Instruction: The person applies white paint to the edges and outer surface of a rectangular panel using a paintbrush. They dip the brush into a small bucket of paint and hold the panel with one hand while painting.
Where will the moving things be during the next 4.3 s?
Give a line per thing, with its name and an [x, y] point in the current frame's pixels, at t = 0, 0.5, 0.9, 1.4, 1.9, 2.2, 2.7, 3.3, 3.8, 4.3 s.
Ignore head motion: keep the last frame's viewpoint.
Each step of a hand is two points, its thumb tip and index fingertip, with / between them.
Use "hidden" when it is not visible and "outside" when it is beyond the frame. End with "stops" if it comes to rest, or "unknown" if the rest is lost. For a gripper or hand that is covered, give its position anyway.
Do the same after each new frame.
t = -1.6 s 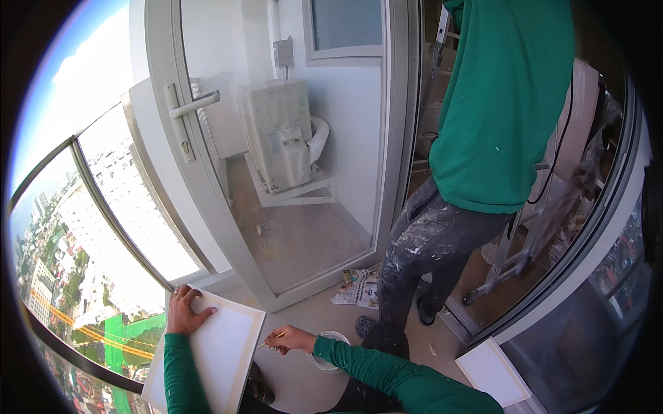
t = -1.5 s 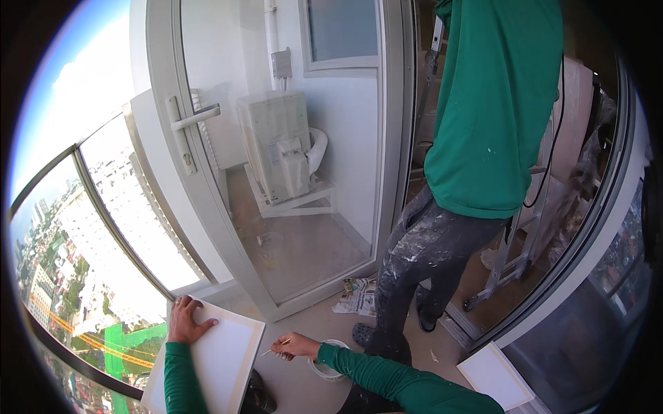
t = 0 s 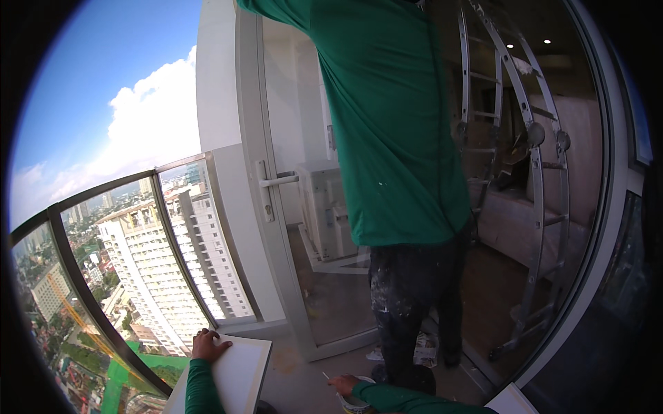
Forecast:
white rectangular panel: [233, 381] [232, 384] [237, 383] [243, 379] [243, 384] [244, 384] [244, 388] [244, 388] [247, 389] [251, 389]
thin wooden paintbrush: [329, 380] [328, 381] [331, 382] [332, 381] [328, 378] [336, 359] [360, 367] [362, 377] [322, 386] [330, 413]
small white paint bucket: [357, 396] [357, 396] [357, 396] [357, 396] [357, 396] [357, 396] [357, 396] [364, 397] [326, 411] [326, 411]
left hand: [229, 345]/[217, 340] [228, 348]/[216, 343] [232, 348]/[220, 343] [238, 343]/[227, 338] [240, 341]/[230, 335] [236, 339]/[228, 334] [236, 340]/[226, 336] [232, 341]/[221, 337] [231, 344]/[222, 338] [237, 342]/[228, 339]
right hand: [336, 387]/[329, 384] [336, 391]/[326, 386] [338, 390]/[329, 387] [339, 390]/[331, 386] [335, 388]/[328, 383] [341, 369]/[336, 362] [364, 373]/[359, 369] [354, 379]/[363, 379] [323, 391]/[323, 387] [334, 412]/[330, 413]

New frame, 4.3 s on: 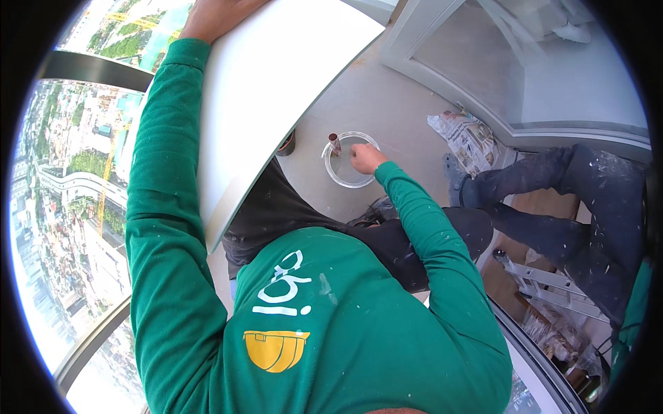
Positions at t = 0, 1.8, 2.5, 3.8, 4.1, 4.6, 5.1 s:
white rectangular panel: [259, 93] [273, 89] [282, 77] stops
thin wooden paintbrush: [353, 153] [371, 147] [391, 143] [404, 173] [383, 196] stops
right hand: [359, 157]/[352, 153] [368, 147]/[368, 147] [388, 143]/[391, 144] [398, 172]/[404, 162] [371, 190]/[377, 182] stops

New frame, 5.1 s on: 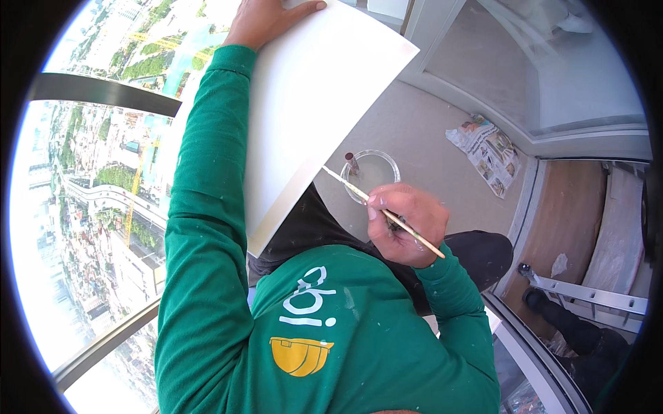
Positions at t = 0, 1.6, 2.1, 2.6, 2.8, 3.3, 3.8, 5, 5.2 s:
thin wooden paintbrush: [384, 212] [401, 191] [399, 191] [395, 201] [411, 179] [406, 191] [393, 202] [387, 212] [371, 225]
right hand: [375, 206]/[378, 200] [388, 183]/[396, 175] [388, 184]/[392, 176] [382, 192]/[386, 184] [398, 170]/[405, 162] [396, 179]/[398, 171] [381, 192]/[386, 185] [372, 204]/[377, 197] [360, 217]/[363, 211]

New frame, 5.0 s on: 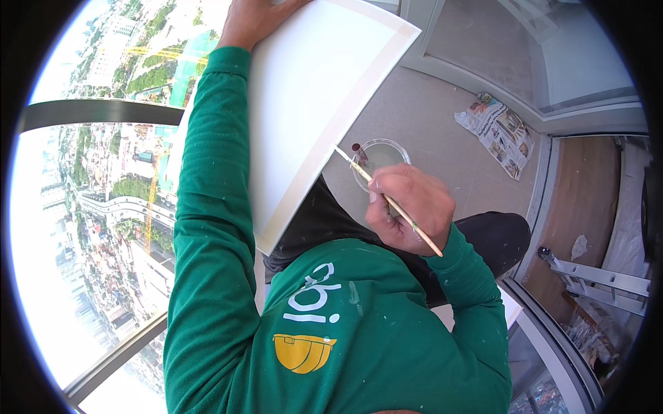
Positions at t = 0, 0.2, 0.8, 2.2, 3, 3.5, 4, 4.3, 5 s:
white rectangular panel: [298, 98] [298, 98] [299, 99] [277, 99] [276, 111] [263, 129] [262, 130] [265, 131] [286, 118]
thin wooden paintbrush: [390, 201] [374, 216] [394, 198] [442, 118] [370, 164] [379, 160] [377, 162] [379, 164] [410, 162]
left hand: outside outside outside outside [296, 13]/[284, 8] [277, 31]/[251, 20] [270, 29]/[241, 21] [271, 27]/[243, 19] [295, 16]/[269, 12]
right hand: [374, 194]/[377, 186] [364, 208]/[365, 202] [382, 190]/[385, 183] [432, 115]/[431, 111] [378, 172]/[380, 169] [384, 165]/[382, 162] [384, 168]/[384, 166] [384, 170]/[384, 168] [409, 167]/[410, 165]

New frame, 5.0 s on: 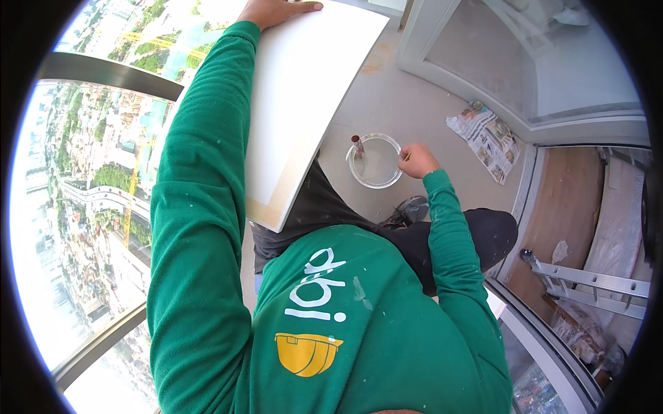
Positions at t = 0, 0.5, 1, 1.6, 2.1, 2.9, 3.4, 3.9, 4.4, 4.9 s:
white rectangular panel: [290, 103] [308, 98] [312, 97] [317, 98] stops
thin wooden paintbrush: [403, 158] [436, 150] [432, 174] [415, 180] [400, 196] [398, 201] [407, 182] [416, 169] [420, 161] [397, 201]
left hand: [315, 7]/[289, 0] [342, 4]/outside [352, 4]/outside stops
right hand: [402, 163]/[403, 162] [442, 149]/[438, 146] [444, 180]/[446, 172] [408, 181]/[413, 169] [389, 193]/[394, 184] [389, 198]/[390, 191] [395, 178]/[400, 170] [403, 164]/[409, 156] [408, 156]/[413, 147] [386, 200]/[388, 191]

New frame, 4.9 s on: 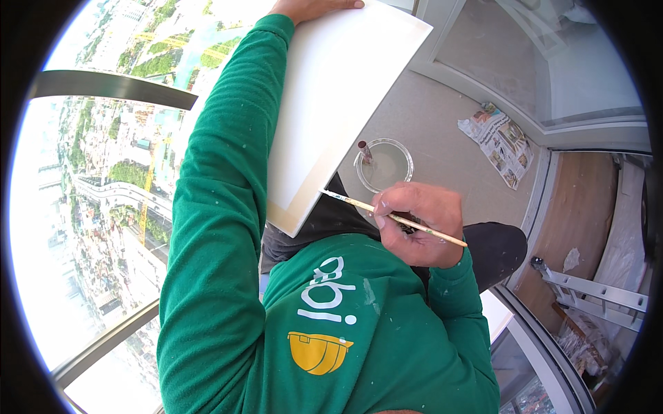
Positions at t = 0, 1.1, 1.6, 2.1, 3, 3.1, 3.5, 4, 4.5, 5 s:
white rectangular panel: [322, 103] [322, 102] [323, 102] [324, 103] [321, 107] [321, 107] [305, 101] [281, 94] stops
thin wooden paintbrush: [394, 217] [405, 203] [391, 223] [383, 237] [406, 212] [407, 210] [393, 231] [417, 195] [410, 205] [446, 144]
left hand: [356, 2]/outside [356, 3]/outside [359, 4]/outside [360, 4]/outside [358, 7]/outside [358, 7]/outside [357, 5]/outside [340, 4]/outside [344, 5]/outside [335, 4]/outside
right hand: [383, 215]/[384, 208] [393, 197]/[398, 190] [378, 220]/[380, 212] [372, 234]/[373, 226] [392, 209]/[394, 202] [393, 208]/[396, 200] [380, 225]/[383, 220] [403, 185]/[413, 177] [394, 201]/[401, 192] [432, 149]/[431, 143]

